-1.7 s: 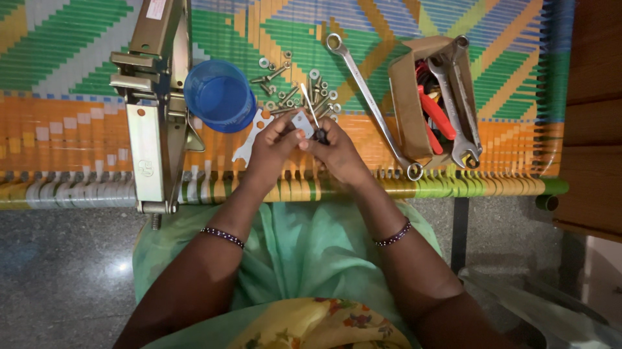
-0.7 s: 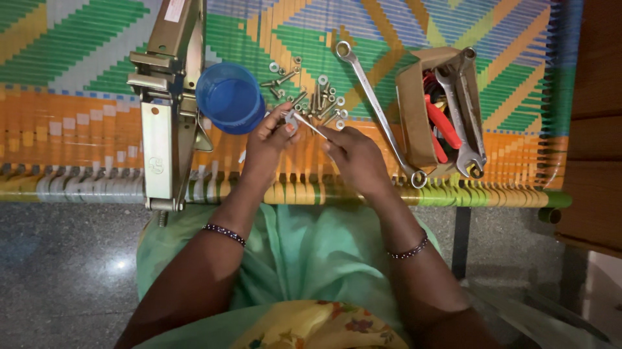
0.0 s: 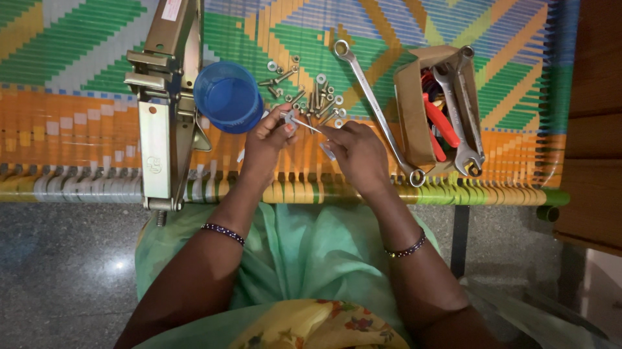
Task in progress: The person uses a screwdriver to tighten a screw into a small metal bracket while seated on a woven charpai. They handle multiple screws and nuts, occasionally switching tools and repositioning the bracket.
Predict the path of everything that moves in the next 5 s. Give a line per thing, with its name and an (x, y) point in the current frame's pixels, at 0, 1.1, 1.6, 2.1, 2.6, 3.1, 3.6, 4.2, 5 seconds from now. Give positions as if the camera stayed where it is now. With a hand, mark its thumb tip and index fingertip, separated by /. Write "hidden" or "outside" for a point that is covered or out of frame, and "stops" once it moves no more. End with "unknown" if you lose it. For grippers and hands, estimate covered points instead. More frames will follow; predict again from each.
black-handled screwdriver: (326, 135) (330, 141) (332, 120) (381, 109) (477, 113) (484, 103) (478, 109) (356, 134) (337, 129)
small metal bracket: (289, 118) (294, 126) (321, 121) (373, 100) hidden hidden hidden hidden hidden
left hand: (291, 126)/(289, 105) (293, 128)/(298, 111) (315, 126)/(322, 110) (300, 128)/(308, 113) (301, 131)/(308, 120) (303, 132)/(309, 121) (305, 131)/(310, 122) (297, 126)/(303, 117) (316, 143)/(321, 132)
right hand: (325, 145)/(321, 127) (331, 145)/(327, 137) (321, 133)/(331, 122) (367, 116)/(376, 107) (470, 125)/(478, 122) (467, 117)/(470, 104) (468, 124)/(476, 115) (338, 143)/(353, 136) (330, 144)/(325, 138)

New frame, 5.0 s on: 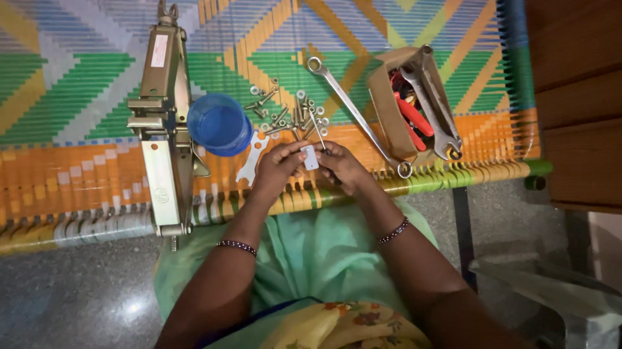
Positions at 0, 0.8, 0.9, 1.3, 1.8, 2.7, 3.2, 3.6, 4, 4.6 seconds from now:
black-handled screwdriver: (321, 141) (323, 142) (325, 143) (327, 135) (321, 150) (314, 156) (310, 157) (310, 161) (316, 166) (308, 156)
small metal bracket: (309, 157) (309, 155) (310, 157) (292, 150) (277, 141) stops
left hand: (304, 157)/(307, 146) (303, 156)/(308, 143) (306, 156)/(311, 143) (290, 148)/(293, 142) (275, 144)/(272, 132) (278, 143)/(274, 128) stops
right hand: (317, 156)/(311, 151) (315, 148)/(311, 149) (315, 146)/(311, 150) (318, 148)/(317, 131) (329, 160)/(317, 142) (325, 166)/(311, 148) (320, 172)/(310, 148) (312, 163)/(308, 150) (318, 158)/(306, 162) (315, 166)/(307, 149)

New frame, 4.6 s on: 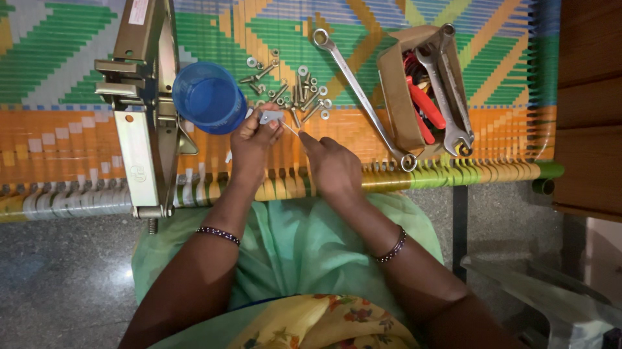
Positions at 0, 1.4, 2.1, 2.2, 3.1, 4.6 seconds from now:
black-handled screwdriver: (305, 141) (342, 156) (489, 109) (483, 106) (432, 77) hidden
small metal bracket: (271, 117) (302, 142) hidden hidden hidden hidden
left hand: (275, 121)/(274, 107) (298, 146)/(302, 136) (285, 142)/(285, 129) (280, 141)/(282, 128) (273, 136)/(272, 124) (277, 143)/(278, 133)
right hand: (311, 152)/(304, 133) (325, 169)/(335, 161) (471, 110)/(478, 108) (467, 111)/(475, 104) (431, 87)/(428, 69) (403, 119)/(411, 113)

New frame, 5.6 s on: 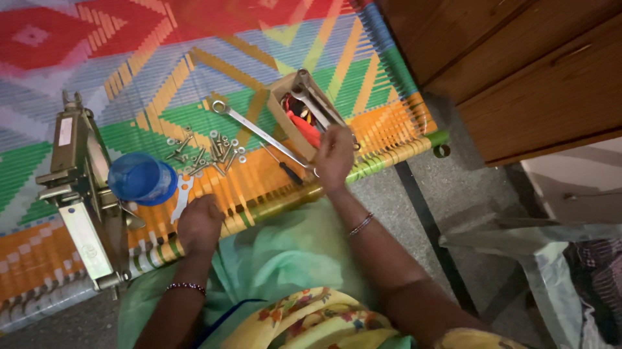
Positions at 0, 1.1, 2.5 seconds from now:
red-handled pliers: (304, 128) (304, 128) (314, 113)
right hand: (327, 136)/(327, 131) (328, 142)/(324, 144) (327, 98)/(327, 105)

